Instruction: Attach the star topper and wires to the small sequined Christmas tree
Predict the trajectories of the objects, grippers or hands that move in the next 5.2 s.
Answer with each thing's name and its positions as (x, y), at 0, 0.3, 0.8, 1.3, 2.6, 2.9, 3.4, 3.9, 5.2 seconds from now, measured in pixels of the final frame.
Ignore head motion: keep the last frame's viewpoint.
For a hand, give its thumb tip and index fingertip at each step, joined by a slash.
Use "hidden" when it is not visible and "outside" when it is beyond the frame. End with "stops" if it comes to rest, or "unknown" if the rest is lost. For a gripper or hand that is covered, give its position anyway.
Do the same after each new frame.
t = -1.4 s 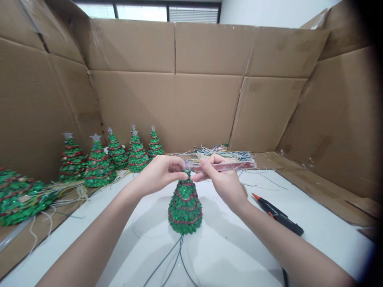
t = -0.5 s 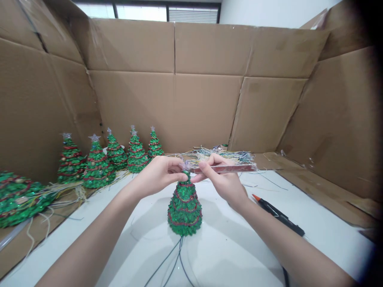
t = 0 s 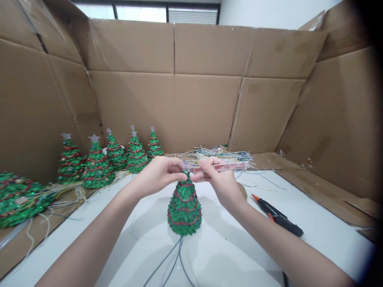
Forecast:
long flat reddish metal tweezers: (221, 167) (225, 191) (223, 170) (226, 170) (232, 174) (226, 178) (224, 181) (222, 182) (203, 191)
left hand: (187, 177)/(187, 178) (188, 177)/(189, 177) (187, 176)/(187, 178) (188, 177)/(188, 178) (181, 172)/(181, 173) (183, 173)/(183, 174) (182, 171)/(184, 174) (181, 173)/(181, 175) (164, 168)/(164, 169)
right hand: (202, 158)/(206, 171) (196, 176)/(197, 183) (200, 161)/(208, 172) (200, 159)/(208, 171) (203, 162)/(210, 173) (199, 166)/(205, 175) (196, 171)/(199, 176) (202, 163)/(198, 171) (182, 180)/(185, 175)

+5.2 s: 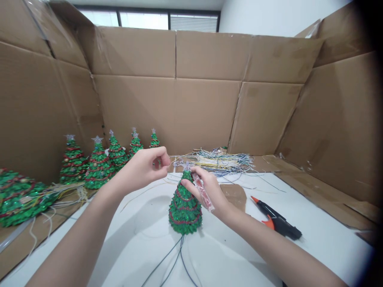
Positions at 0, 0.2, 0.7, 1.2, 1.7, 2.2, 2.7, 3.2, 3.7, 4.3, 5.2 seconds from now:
small green sequined Christmas tree with star: (185, 207) (185, 207) (185, 207) (186, 209) (187, 209) (186, 212) (184, 216) (182, 217) stops
long flat reddish metal tweezers: (203, 192) (203, 191) (209, 186) (205, 163) (210, 163) (210, 165) (214, 163) (249, 152) (230, 172) (223, 176) (221, 187)
left hand: (165, 169)/(165, 170) (167, 169)/(163, 170) (170, 169)/(169, 169) (165, 164)/(164, 166) (162, 161)/(159, 163) (161, 158)/(159, 160) (158, 160)/(159, 161) (156, 164)/(160, 165) (146, 175)/(152, 178) (142, 181)/(147, 184) (187, 188)/(191, 185)
right hand: (182, 181)/(186, 176) (180, 184)/(186, 174) (185, 183)/(189, 172) (187, 164)/(177, 160) (188, 163)/(185, 161) (183, 164)/(190, 161) (180, 162)/(192, 165) (213, 151)/(211, 149) (199, 181)/(196, 176) (195, 182)/(193, 179) (198, 182)/(202, 187)

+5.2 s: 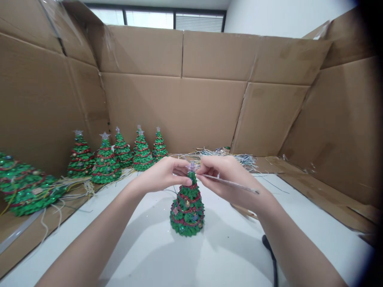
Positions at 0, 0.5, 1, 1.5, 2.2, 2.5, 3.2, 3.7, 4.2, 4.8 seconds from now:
long flat reddish metal tweezers: (227, 183) (228, 167) (225, 166) (225, 168) (233, 182) (236, 187) (223, 208) (225, 179) (222, 165) (230, 180)
right hand: (204, 177)/(209, 182) (199, 173)/(205, 176) (200, 168)/(207, 172) (202, 169)/(206, 173) (202, 176)/(207, 180) (205, 178)/(209, 181) (202, 182)/(202, 192) (200, 175)/(205, 181) (196, 169)/(202, 172) (201, 175)/(202, 181)

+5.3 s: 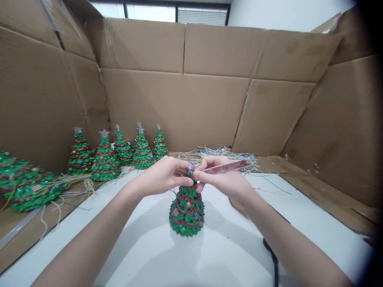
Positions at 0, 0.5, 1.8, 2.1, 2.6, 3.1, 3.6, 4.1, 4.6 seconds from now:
long flat reddish metal tweezers: (221, 168) (238, 171) (228, 159) (230, 157) (231, 163) (227, 157) (223, 156) (250, 162) (215, 205)
left hand: (195, 184)/(198, 183) (196, 184)/(198, 181) (195, 183)/(197, 182) (195, 184)/(198, 182) (196, 183)/(197, 182) (195, 182)/(197, 182) (196, 180)/(197, 183) (192, 176)/(194, 172) (190, 176)/(193, 180)
right hand: (197, 173)/(203, 174) (205, 171)/(209, 175) (201, 161)/(205, 171) (201, 159)/(206, 169) (201, 165)/(205, 175) (199, 159)/(204, 169) (201, 157)/(206, 166) (212, 161)/(209, 166) (196, 175)/(193, 179)

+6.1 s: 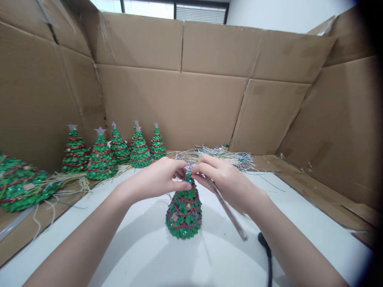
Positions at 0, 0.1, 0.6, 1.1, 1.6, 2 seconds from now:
long flat reddish metal tweezers: (227, 209) (224, 210) (222, 206) (231, 202) (236, 184) (221, 168)
left hand: (191, 186)/(190, 183) (190, 186)/(190, 183) (189, 185)/(191, 183) (189, 185)/(189, 183) (191, 182)/(188, 181) (180, 165)/(179, 169)
right hand: (198, 174)/(196, 179) (196, 174)/(195, 179) (197, 174)/(197, 179) (206, 176)/(204, 180) (216, 170)/(213, 169) (217, 169)/(213, 168)

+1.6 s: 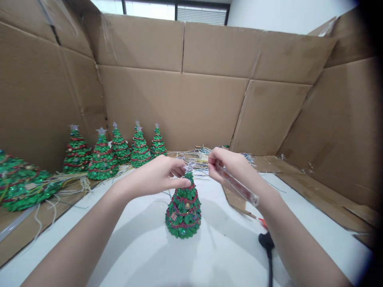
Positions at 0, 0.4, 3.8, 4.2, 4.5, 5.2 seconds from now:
small green sequined Christmas tree with star: (183, 210) (184, 209) hidden (157, 192) (161, 205) (162, 200)
long flat reddish metal tweezers: (236, 184) (222, 168) (255, 183) stops
yellow and white wire pair: hidden hidden hidden (201, 158) (215, 148) (266, 160)
left hand: (192, 182)/(189, 181) (180, 165)/(180, 169) unknown
right hand: (217, 170)/(214, 169) (218, 169)/(214, 168) (198, 179)/(198, 175) (208, 159)/(207, 162) (237, 143)/(232, 143) (281, 134)/(277, 136)

